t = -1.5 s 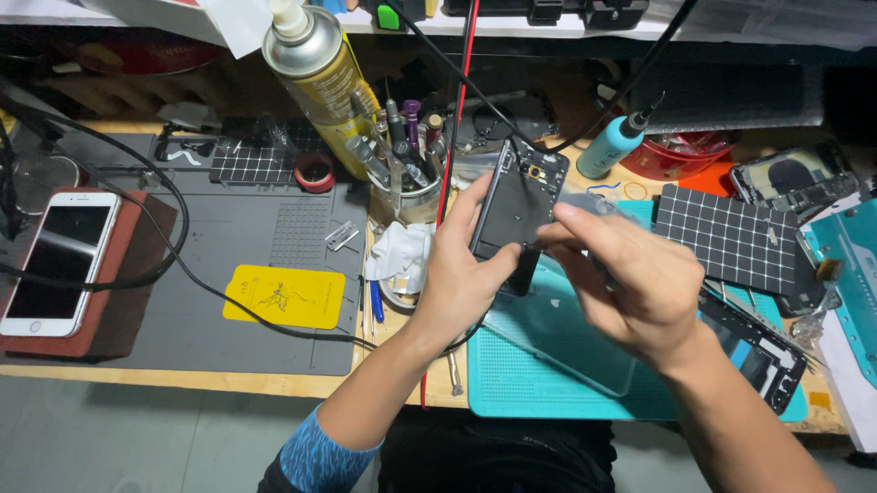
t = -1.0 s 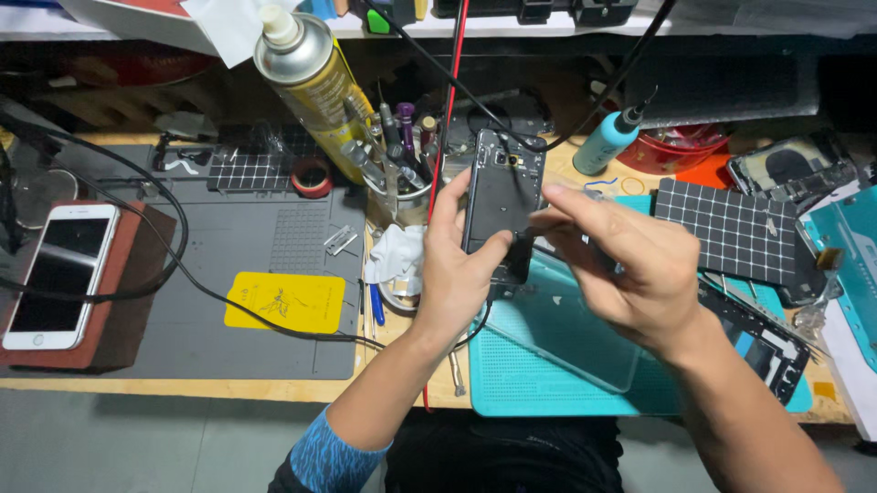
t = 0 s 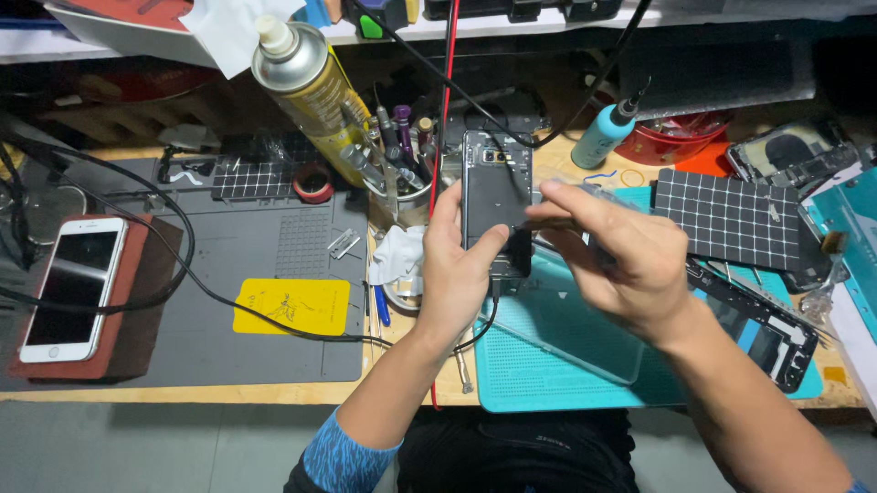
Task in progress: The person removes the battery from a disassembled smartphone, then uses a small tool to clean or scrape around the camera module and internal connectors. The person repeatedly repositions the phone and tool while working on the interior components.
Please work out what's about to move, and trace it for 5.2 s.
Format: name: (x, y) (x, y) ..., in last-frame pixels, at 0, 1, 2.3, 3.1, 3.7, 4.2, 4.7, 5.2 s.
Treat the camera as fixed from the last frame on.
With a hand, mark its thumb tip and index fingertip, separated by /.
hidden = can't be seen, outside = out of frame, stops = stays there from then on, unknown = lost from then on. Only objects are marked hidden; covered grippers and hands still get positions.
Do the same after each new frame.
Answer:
bronze precision screwdriver: (543, 223) (599, 248) (608, 224) (620, 219) (616, 231) (591, 263) (566, 271) (538, 260)
left hand: (504, 228)/(487, 180) (495, 219)/(495, 189) (501, 243)/(501, 170) (535, 254)/(531, 245) (533, 259)/(529, 251) (481, 228)/(478, 165) (480, 231)/(460, 164) (481, 229)/(457, 164)
right hand: (544, 232)/(546, 180) (587, 261)/(591, 228) (606, 225)/(631, 201) (622, 212)/(651, 193) (610, 231)/(643, 211) (570, 266)/(607, 240) (541, 279)/(568, 250) (532, 270)/(546, 223)

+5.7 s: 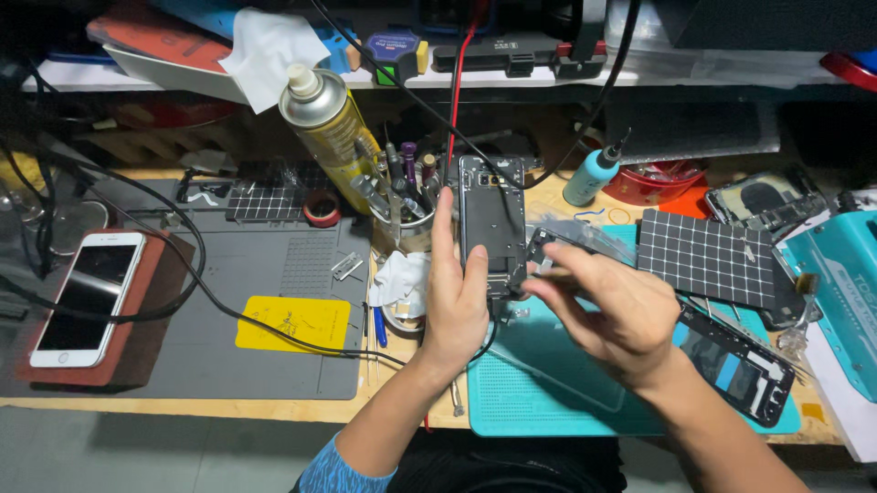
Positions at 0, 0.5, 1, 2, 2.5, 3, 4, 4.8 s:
black disassembled smartphone: (492, 227) (486, 227) (500, 242) (590, 239) (588, 236) (574, 223) (526, 233) (532, 241)
bronze precision screwdriver: (539, 274) (526, 284) (635, 283) (779, 223) (742, 220) (715, 223) (611, 243) (623, 255)
left hand: (479, 253)/(445, 192) (470, 252)/(439, 192) (485, 259)/(461, 190) (569, 247)/(545, 180) (570, 244)/(598, 219) (593, 274)/(593, 247) (538, 276)/(537, 263) (543, 282)/(542, 269)
right hand: (528, 279)/(549, 234) (543, 292)/(530, 248) (606, 290)/(648, 238) (773, 215)/(791, 217) (734, 214)/(752, 211) (715, 224)/(732, 217) (605, 247)/(624, 227) (611, 260)/(632, 238)

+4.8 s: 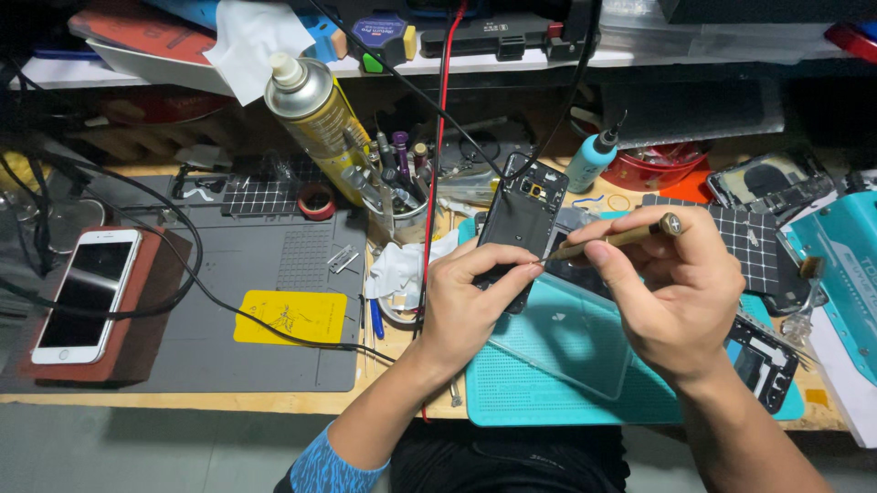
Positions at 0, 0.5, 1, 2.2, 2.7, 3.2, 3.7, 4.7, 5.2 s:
black disassembled smartphone: (521, 229) (521, 232) (509, 229) (507, 219) (505, 220) (499, 220) (501, 223) (583, 217) (547, 220)
bronze precision screwdriver: (611, 241) (605, 251) (563, 282) (532, 275) (530, 276) (526, 270) (522, 269) (738, 196) (708, 210)
left hand: (532, 270)/(531, 257) (533, 274)/(530, 253) (451, 226)/(469, 181) (497, 259)/(495, 197) (493, 273)/(489, 199) (493, 275)/(485, 194) (495, 276)/(488, 201) (575, 240)/(581, 197) (555, 241)/(565, 209)
right hand: (600, 246)/(620, 223) (588, 255)/(607, 230) (536, 288)/(560, 249) (516, 273)/(526, 231) (525, 264)/(539, 212) (522, 258)/(539, 198) (524, 274)/(527, 220) (727, 204)/(755, 158) (695, 221)/(751, 164)

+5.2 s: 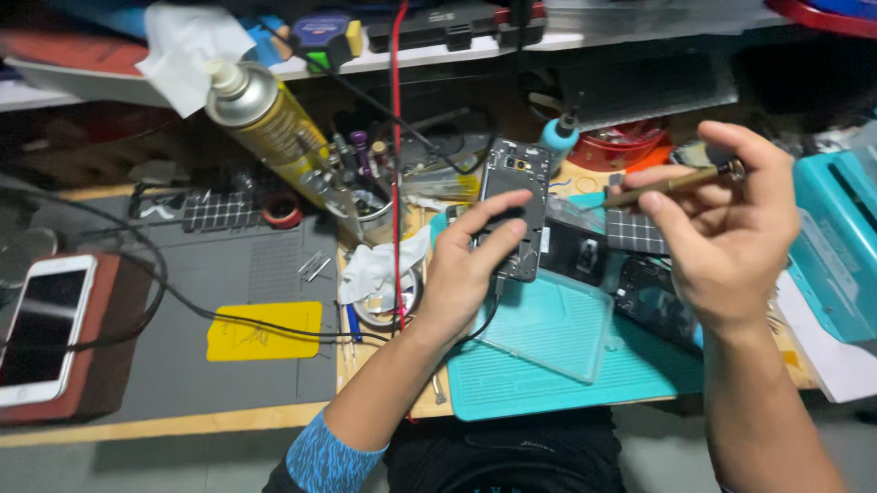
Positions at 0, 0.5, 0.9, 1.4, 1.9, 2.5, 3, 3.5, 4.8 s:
black disassembled smartphone: (513, 208) (481, 218) (481, 220) (483, 225) (468, 219) (460, 219) (465, 212) (466, 209) (452, 219)
bronze precision screwdriver: (667, 185) (575, 223) (576, 227) (574, 243) (512, 265) (495, 269) (483, 262) (478, 256) (462, 264)
left hand: (522, 229)/(530, 196) (500, 264)/(496, 246) (501, 267)/(495, 256) (506, 270)/(494, 238) (379, 231)/(428, 174) (370, 241)/(420, 177) (383, 237)/(431, 180) (385, 230)/(435, 182) (374, 233)/(416, 187)
right hand: (656, 197)/(704, 136) (567, 232)/(609, 160) (566, 238)/(606, 169) (556, 252)/(598, 189) (498, 281)/(519, 222) (485, 284)/(501, 227) (483, 287)/(491, 220) (474, 276)/(468, 214) (462, 277)/(452, 217)

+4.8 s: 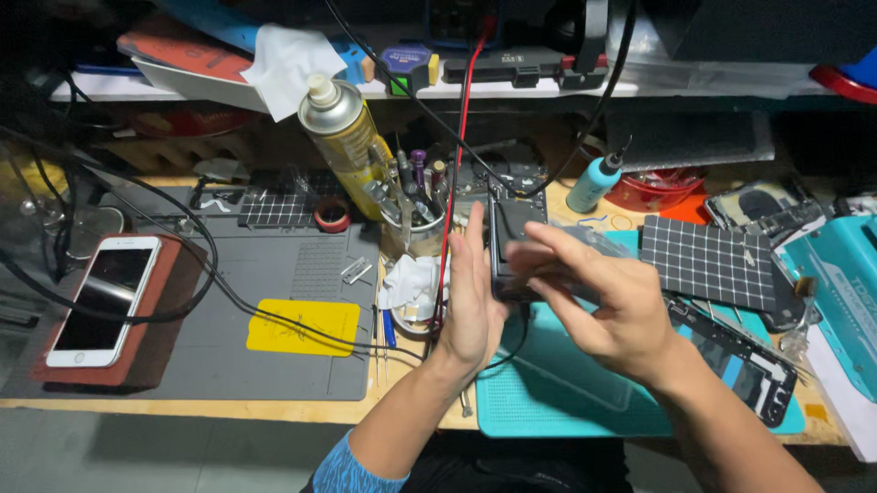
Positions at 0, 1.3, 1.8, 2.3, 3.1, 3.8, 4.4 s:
black disassembled smartphone: (517, 233) (607, 251) (566, 231) (551, 235) (559, 247) (550, 248) (543, 247)
bronze precision screwdriver: (536, 270) (754, 229) (732, 222) (647, 243) (657, 260) (653, 267) (652, 270)
left hand: (449, 236)/(480, 202) (607, 266)/(623, 241) (592, 267)/(594, 248) (577, 282)/(571, 268) (573, 290)/(573, 274) (567, 287)/(570, 275) (563, 287)/(566, 274)
right hand: (531, 284)/(534, 225) (744, 236)/(766, 198) (722, 220)/(773, 181) (638, 252)/(674, 194) (642, 272)/(677, 210) (639, 282)/(678, 219) (638, 282)/(679, 217)

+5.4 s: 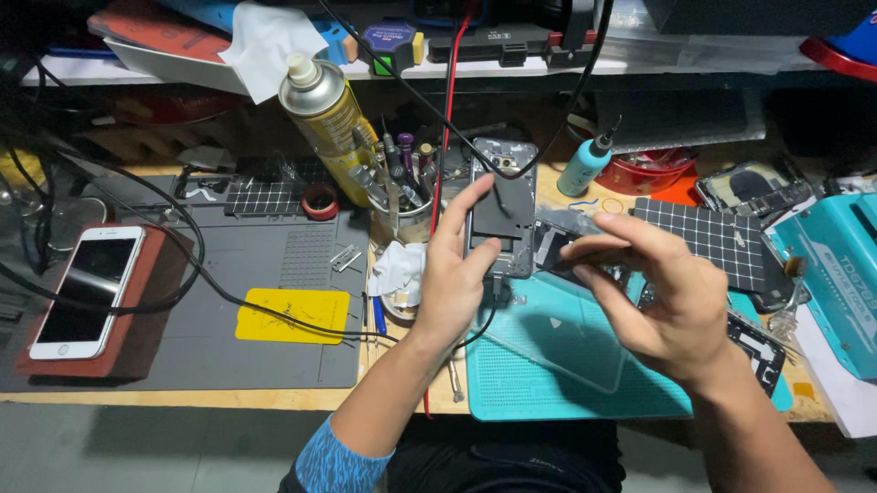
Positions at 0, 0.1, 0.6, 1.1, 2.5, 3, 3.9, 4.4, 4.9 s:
black disassembled smartphone: (502, 207) (500, 205) (497, 207) (502, 210) (505, 214) (516, 217) (585, 218) (570, 219) (549, 218)
bronze precision screwdriver: (585, 259) (577, 261) (562, 263) (555, 264) (571, 249) (576, 246) (756, 205) (747, 209) (741, 203)
left hand: (501, 246)/(493, 179) (497, 245)/(487, 176) (494, 244)/(483, 176) (501, 247)/(490, 180) (506, 249)/(497, 189) (518, 247)/(510, 193) (577, 249)/(601, 215) (576, 241)/(588, 219) (559, 239)/(570, 221)
right hand: (582, 273)/(603, 211) (575, 274)/(590, 217) (558, 272)/(569, 224) (545, 271)/(557, 222) (570, 260)/(570, 203) (578, 263)/(577, 212) (741, 209)/(761, 184) (735, 212)/(754, 189) (732, 206)/(748, 186)

